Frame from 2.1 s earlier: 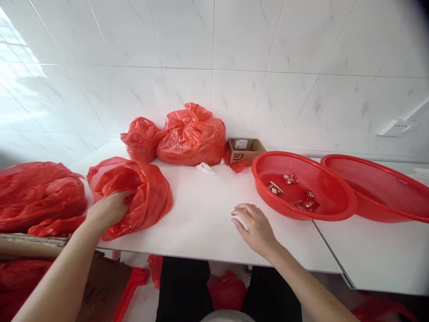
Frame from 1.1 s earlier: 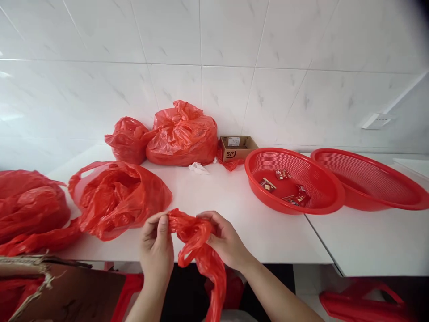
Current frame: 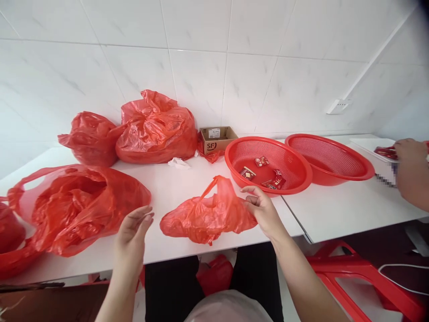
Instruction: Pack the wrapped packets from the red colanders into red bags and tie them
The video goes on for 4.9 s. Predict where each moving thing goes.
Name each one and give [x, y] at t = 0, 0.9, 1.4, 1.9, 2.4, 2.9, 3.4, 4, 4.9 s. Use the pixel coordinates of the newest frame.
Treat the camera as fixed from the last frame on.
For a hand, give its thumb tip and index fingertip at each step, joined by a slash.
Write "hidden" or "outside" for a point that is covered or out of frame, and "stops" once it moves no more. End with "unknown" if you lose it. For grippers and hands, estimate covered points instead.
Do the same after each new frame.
red plastic bag: [209, 216] [205, 229] [213, 229] [222, 227] [229, 245] [228, 229] [222, 221] stops
dark red gold-edged packet: [247, 173] [247, 173] [247, 173] [247, 173] [247, 171] [224, 205] [233, 208] stops
red packet with black and white print: [269, 184] [269, 184] [269, 184] [269, 184] [269, 184] [269, 184] [269, 184] [256, 163] [215, 218]
left hand: [154, 215]/[149, 208] [181, 212]/[181, 210] [196, 231]/[198, 227] [182, 221]/[189, 207] [192, 222]/[190, 212] [196, 213]/[195, 205] [196, 218]/[195, 203] [180, 221]/[179, 212] [188, 218]/[187, 225]
right hand: [239, 200]/[240, 193] [222, 227]/[214, 220] [229, 224]/[223, 220] [245, 213]/[236, 212] [246, 180]/[242, 171] [228, 206]/[223, 195] [260, 175]/[254, 167] [246, 167]/[246, 163] [271, 193]/[272, 188]

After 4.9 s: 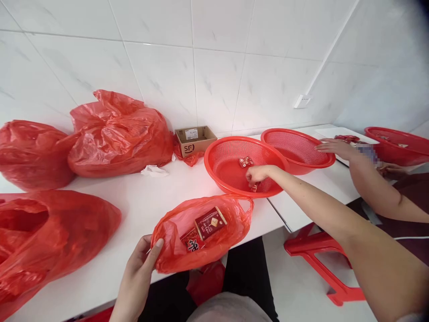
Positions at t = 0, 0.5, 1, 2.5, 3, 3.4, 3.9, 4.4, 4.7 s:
red plastic bag: [201, 234] [199, 237] [194, 236] [191, 238] [180, 250] [191, 239] [152, 247] [148, 255] [159, 238]
small red packet: [253, 182] [197, 211] [181, 230] [181, 230] [181, 230] hidden hidden hidden hidden
red and gold wrapped candy: [245, 162] [245, 162] [245, 162] [195, 211] [189, 231] hidden hidden hidden hidden
left hand: [163, 238]/[164, 245] [155, 236]/[155, 241] [150, 244]/[149, 246] [143, 240]/[151, 230] unknown
right hand: [252, 191]/[253, 186] [203, 199]/[208, 196] [254, 183]/[250, 172] [197, 221]/[185, 202] [237, 214]/[224, 203] [230, 167]/[226, 156] [159, 168]/[141, 149] [160, 190]/[158, 176] [161, 175]/[150, 173]

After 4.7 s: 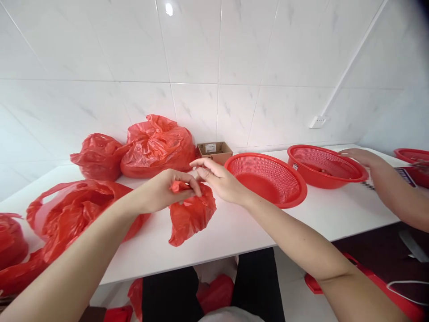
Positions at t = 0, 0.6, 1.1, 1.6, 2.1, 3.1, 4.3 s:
red plastic bag: [192, 213] [193, 214] [195, 224] [202, 208] [202, 229] [201, 238] [198, 243]
left hand: [192, 193]/[197, 196] [181, 204]/[188, 202] [193, 191]/[199, 199] [200, 195]/[195, 192] [203, 199]/[200, 210] [200, 218]/[197, 219] [195, 221]/[198, 219]
right hand: [197, 170]/[190, 169] [203, 165]/[208, 172] [186, 180]/[193, 183] [178, 191]/[184, 198] [199, 187]/[197, 188] [208, 228]/[209, 230] [202, 216]/[205, 226]

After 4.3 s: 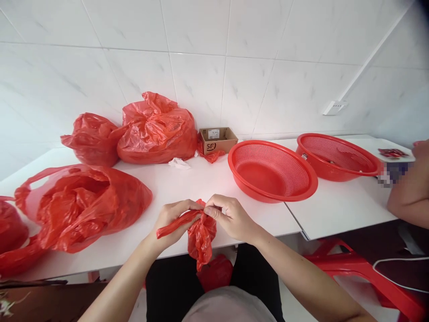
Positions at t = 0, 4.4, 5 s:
red colander: [339, 157] [260, 176] [281, 163]
right hand: [206, 209]/[209, 218] [263, 202]/[253, 198] [227, 192]/[223, 186]

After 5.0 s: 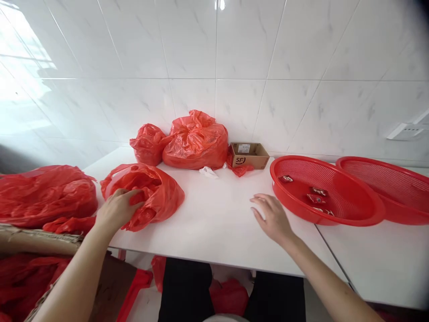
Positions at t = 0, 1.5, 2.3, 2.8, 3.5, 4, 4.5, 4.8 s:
red plastic bag: hidden [140, 242] [230, 215] [240, 224] [243, 219] [242, 220] [250, 244] [246, 254]
red colander: [325, 191] [325, 191] [325, 191] [325, 191] [325, 191] [325, 191] [316, 191] [307, 199]
right hand: [255, 208]/[251, 201] [180, 220]/[172, 220] [257, 229]/[248, 222] [292, 230]/[287, 217] [251, 226]/[243, 223] [276, 242]/[268, 215] [285, 208]/[279, 190] [300, 208]/[292, 193]

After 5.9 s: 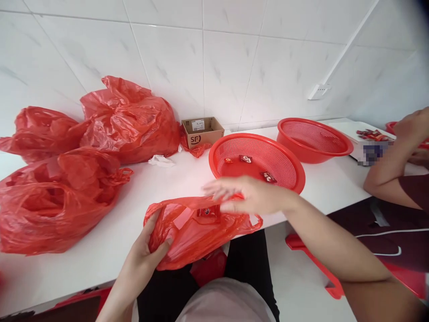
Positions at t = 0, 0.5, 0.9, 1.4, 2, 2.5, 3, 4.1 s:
red packet with gold lettering: hidden [238, 186] [237, 179] [187, 233] stops
small red wrapped candy: [228, 160] [228, 160] [228, 160] [226, 162] [224, 165] [179, 221] stops
white and red packet: [255, 192] [255, 192] [255, 192] [255, 192] [255, 192] [255, 192] [232, 174] [196, 220]
left hand: [171, 233]/[159, 207] [168, 225]/[160, 208] [164, 227]/[157, 210] [169, 223]/[151, 202] [165, 223]/[148, 202] stops
right hand: [221, 205]/[202, 188] [249, 192]/[241, 185] [242, 171]/[243, 176] [211, 180]/[206, 176] [224, 173]/[222, 173] [236, 177]/[232, 171] [234, 170]/[230, 166] [259, 185]/[255, 178]

